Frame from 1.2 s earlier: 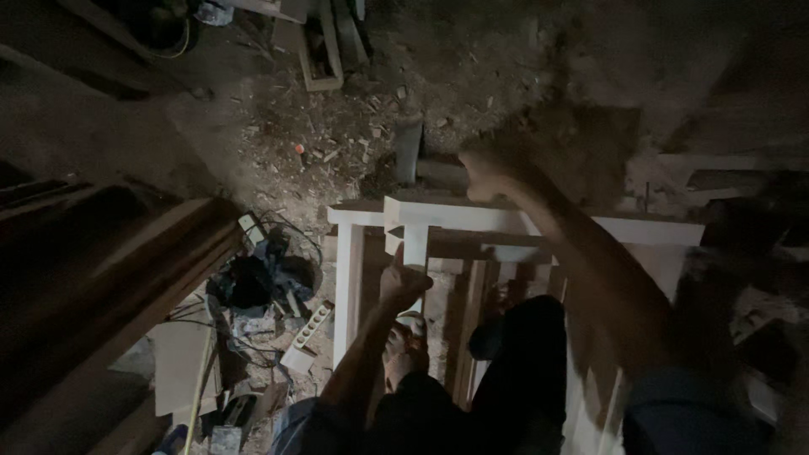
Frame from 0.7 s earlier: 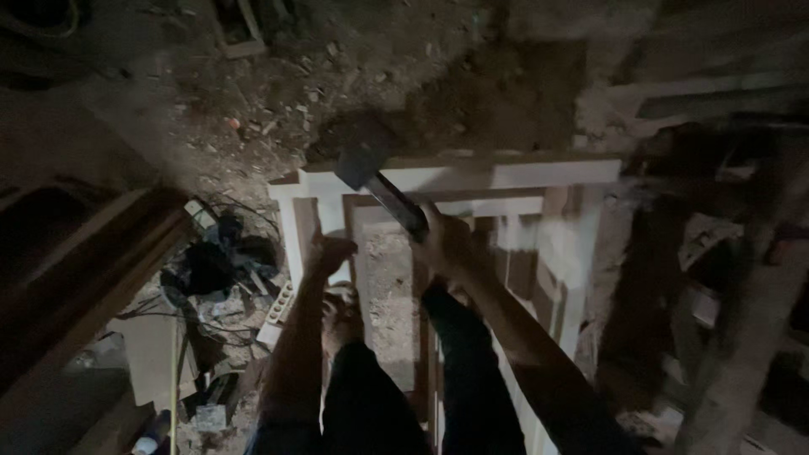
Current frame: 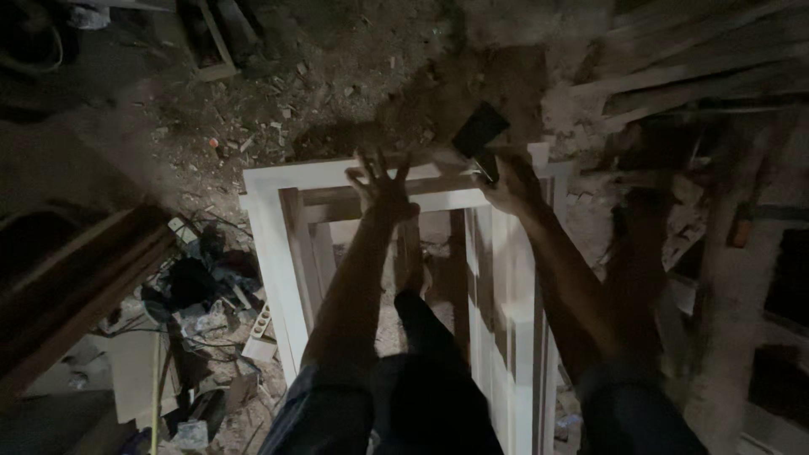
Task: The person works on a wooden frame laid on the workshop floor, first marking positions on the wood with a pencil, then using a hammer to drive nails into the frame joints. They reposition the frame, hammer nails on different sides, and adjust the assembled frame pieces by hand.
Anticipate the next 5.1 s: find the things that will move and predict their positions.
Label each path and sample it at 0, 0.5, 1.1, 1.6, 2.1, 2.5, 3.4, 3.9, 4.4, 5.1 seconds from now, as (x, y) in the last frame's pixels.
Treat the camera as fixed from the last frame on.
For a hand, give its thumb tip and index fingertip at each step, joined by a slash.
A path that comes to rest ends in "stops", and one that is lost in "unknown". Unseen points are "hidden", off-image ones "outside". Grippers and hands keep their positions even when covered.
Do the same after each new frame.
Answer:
hatchet with dark head and wooden handle: (479, 145) (484, 148) (490, 151) (488, 152) (491, 149) (530, 135) (579, 193) (556, 199) (597, 247) (550, 286)
left hand: (426, 206)/(414, 139) (425, 209)/(413, 138) (441, 209)/(411, 136) (438, 209)/(408, 142) (435, 191)/(404, 136) (548, 210)/(495, 194) (548, 239)/(500, 232) (539, 235)/(499, 231) (529, 239)/(505, 224) (490, 310)/(470, 296)
right hand: (466, 173)/(474, 143) (475, 173)/(489, 147) (483, 176)/(490, 154) (493, 180)/(495, 154) (490, 175)/(496, 144) (523, 162)/(540, 134) (572, 200)/(572, 213) (542, 204)/(540, 216) (566, 269)/(571, 270) (540, 310)/(562, 304)

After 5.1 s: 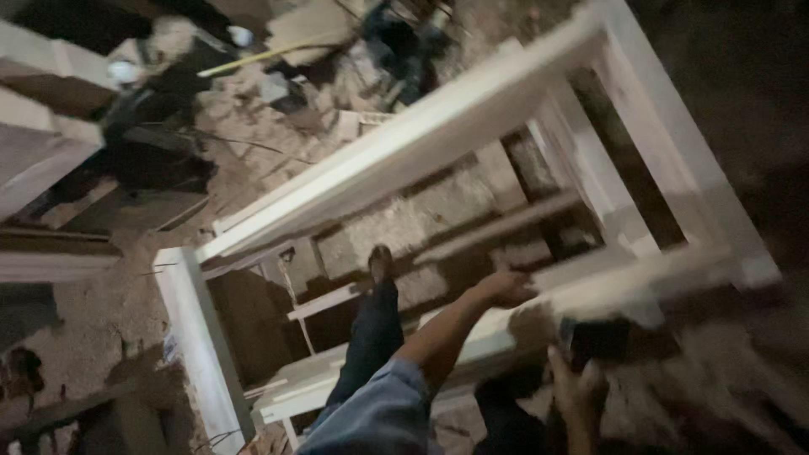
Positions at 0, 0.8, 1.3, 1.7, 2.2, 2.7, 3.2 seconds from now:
hatchet with dark head and wooden handle: (587, 350) (281, 182) (184, 113) (155, 96) (170, 118) (289, 164) (455, 265)
narrow metal chisel: hidden hidden hidden hidden (167, 103) (269, 153) (432, 212)
left hand: (548, 291)/(542, 274) (244, 215)/(244, 224) (246, 225)/(252, 229) (244, 226)/(246, 229) (241, 224)/(240, 225) (230, 222)/(232, 231) (431, 242)/(444, 223)
right hand: (553, 350)/(568, 372) (279, 201)/(289, 193) (198, 121)/(192, 108) (168, 106)/(157, 91) (177, 116)/(173, 113) (284, 186)/(291, 180) (429, 262)/(431, 265)

